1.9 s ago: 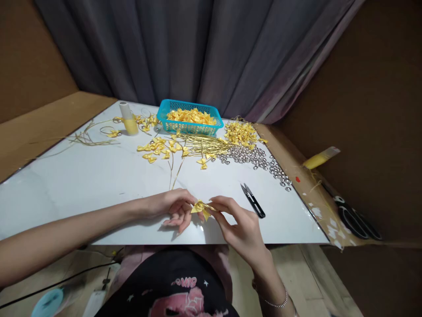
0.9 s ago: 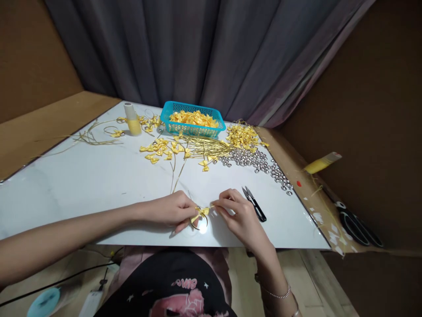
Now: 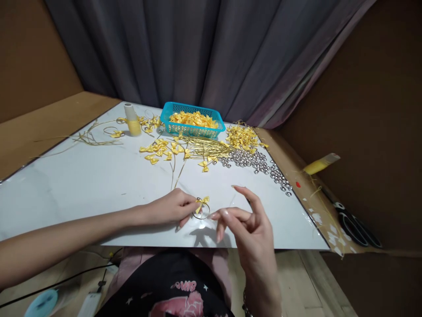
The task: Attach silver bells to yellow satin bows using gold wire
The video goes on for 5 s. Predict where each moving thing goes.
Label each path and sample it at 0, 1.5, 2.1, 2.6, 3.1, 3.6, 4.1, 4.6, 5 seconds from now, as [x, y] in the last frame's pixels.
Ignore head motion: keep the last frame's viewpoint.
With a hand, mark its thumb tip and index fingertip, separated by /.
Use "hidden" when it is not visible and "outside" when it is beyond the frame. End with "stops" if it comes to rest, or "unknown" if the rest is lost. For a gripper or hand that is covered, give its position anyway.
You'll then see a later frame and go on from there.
yellow satin bow with gold wire loop and bell: [202, 204] [205, 202] [206, 204] [205, 203] [206, 210] [205, 207] [206, 215] [207, 214] [207, 207]
left hand: [203, 205]/[187, 224] [205, 205]/[186, 223] [201, 209]/[185, 224] [200, 210]/[188, 223] [201, 216]/[193, 228] [201, 211]/[191, 226] [202, 221]/[196, 231] [202, 219]/[191, 232] [201, 211]/[189, 225]
right hand: [226, 211]/[233, 189] [219, 209]/[221, 198] [210, 211]/[210, 210] [214, 215]/[211, 225] [214, 198]/[214, 208] [218, 228]/[210, 237] [212, 203]/[212, 213] [217, 208]/[218, 218] [212, 221]/[213, 236]

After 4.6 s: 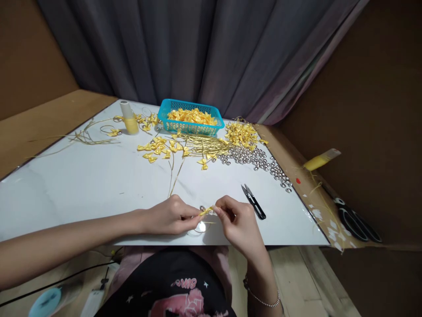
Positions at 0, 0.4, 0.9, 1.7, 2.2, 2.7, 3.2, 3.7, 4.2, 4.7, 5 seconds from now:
left hand: [201, 217]/[190, 230] [200, 209]/[188, 223] [202, 218]/[193, 231] [201, 216]/[188, 228] [200, 220]/[188, 234] [201, 217]/[187, 229] [201, 217]/[186, 230] [202, 218]/[182, 226] [202, 217]/[183, 227] [202, 216]/[183, 226] [202, 218]/[180, 223]
right hand: [216, 205]/[217, 216] [211, 219]/[212, 234] [215, 201]/[216, 211] [220, 205]/[220, 216] [215, 200]/[214, 209] [221, 206]/[222, 218] [217, 199]/[217, 210] stops

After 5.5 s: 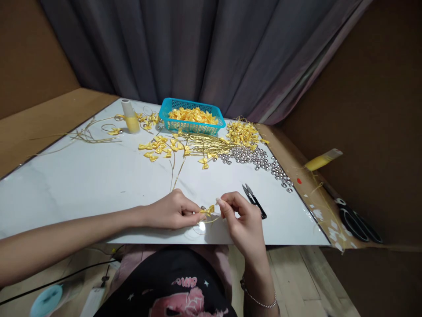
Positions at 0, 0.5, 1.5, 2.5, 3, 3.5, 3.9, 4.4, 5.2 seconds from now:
left hand: [202, 216]/[182, 224] [204, 216]/[182, 224] [203, 216]/[183, 224] [202, 218]/[186, 227] [203, 217]/[182, 225] [204, 217]/[184, 225] [201, 219]/[186, 230] [201, 216]/[190, 230] [198, 222]/[183, 233]
right hand: [220, 199]/[221, 210] [217, 197]/[218, 207] [218, 196]/[218, 207] [210, 213]/[207, 206] [215, 209]/[206, 210] [219, 213]/[215, 212] [216, 220]/[215, 233] [217, 205]/[217, 214] [212, 203]/[215, 214]

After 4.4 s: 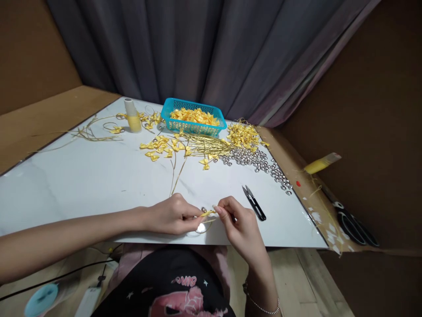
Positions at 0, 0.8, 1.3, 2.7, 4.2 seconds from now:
yellow satin bow with gold wire loop and bell: [207, 214] [207, 217] [207, 205] [210, 201] [210, 199]
left hand: [201, 216]/[190, 230] [199, 222]/[184, 233] [203, 209]/[186, 222] [208, 200]/[194, 218] [210, 201]/[205, 214]
right hand: [218, 206]/[217, 215] [212, 204]/[215, 215] [210, 219]/[208, 229] [207, 215]/[198, 216] [208, 212]/[217, 211]

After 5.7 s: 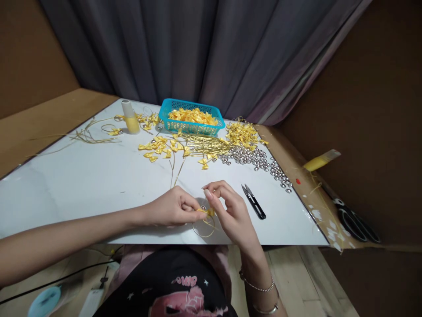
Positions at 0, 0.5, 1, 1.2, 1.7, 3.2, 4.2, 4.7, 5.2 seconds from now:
yellow satin bow with gold wire loop and bell: [206, 213] [208, 207] [201, 220] [204, 223] [201, 223] [200, 220] [202, 217] [201, 222] [208, 221]
left hand: [206, 218]/[185, 224] [207, 212]/[200, 223] [201, 222]/[181, 228] [202, 223]/[178, 223] [199, 231]/[189, 236] [197, 229]/[187, 230] [202, 222]/[187, 224] [194, 229]/[183, 227] [206, 225]/[195, 233]
right hand: [209, 192]/[212, 207] [207, 216]/[214, 192] [198, 206]/[209, 222] [198, 207]/[212, 224] [217, 188]/[227, 207] [205, 220]/[209, 230] [223, 193]/[225, 218] [215, 202]/[225, 227] [220, 186]/[224, 207]

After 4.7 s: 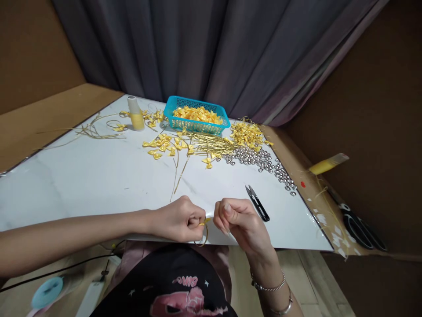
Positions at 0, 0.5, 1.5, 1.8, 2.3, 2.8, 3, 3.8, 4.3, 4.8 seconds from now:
yellow satin bow with gold wire loop and bell: [205, 222] [212, 221] [214, 223] [214, 221] [210, 218] [203, 217] [201, 215] [205, 206] [206, 200] [206, 199]
black thread snips: [258, 203] [258, 203] [258, 203] [258, 203] [258, 203] [258, 203] [258, 203] [245, 201] [221, 229] [224, 227]
left hand: [197, 229]/[186, 227] [209, 226]/[199, 233] [215, 215]/[197, 225] [216, 212]/[201, 224] [213, 210]/[195, 218] [211, 225]/[220, 209] [212, 206]/[216, 220] [211, 192]/[220, 198] [210, 187]/[220, 188] [210, 187]/[219, 187]
right hand: [221, 204]/[230, 229] [226, 187]/[229, 209] [224, 180]/[223, 204] [224, 180]/[222, 203] [229, 176]/[226, 197] [207, 182]/[208, 198] [215, 179]/[215, 189] [252, 204]/[243, 195] [225, 227]/[218, 225] [217, 230]/[215, 217]

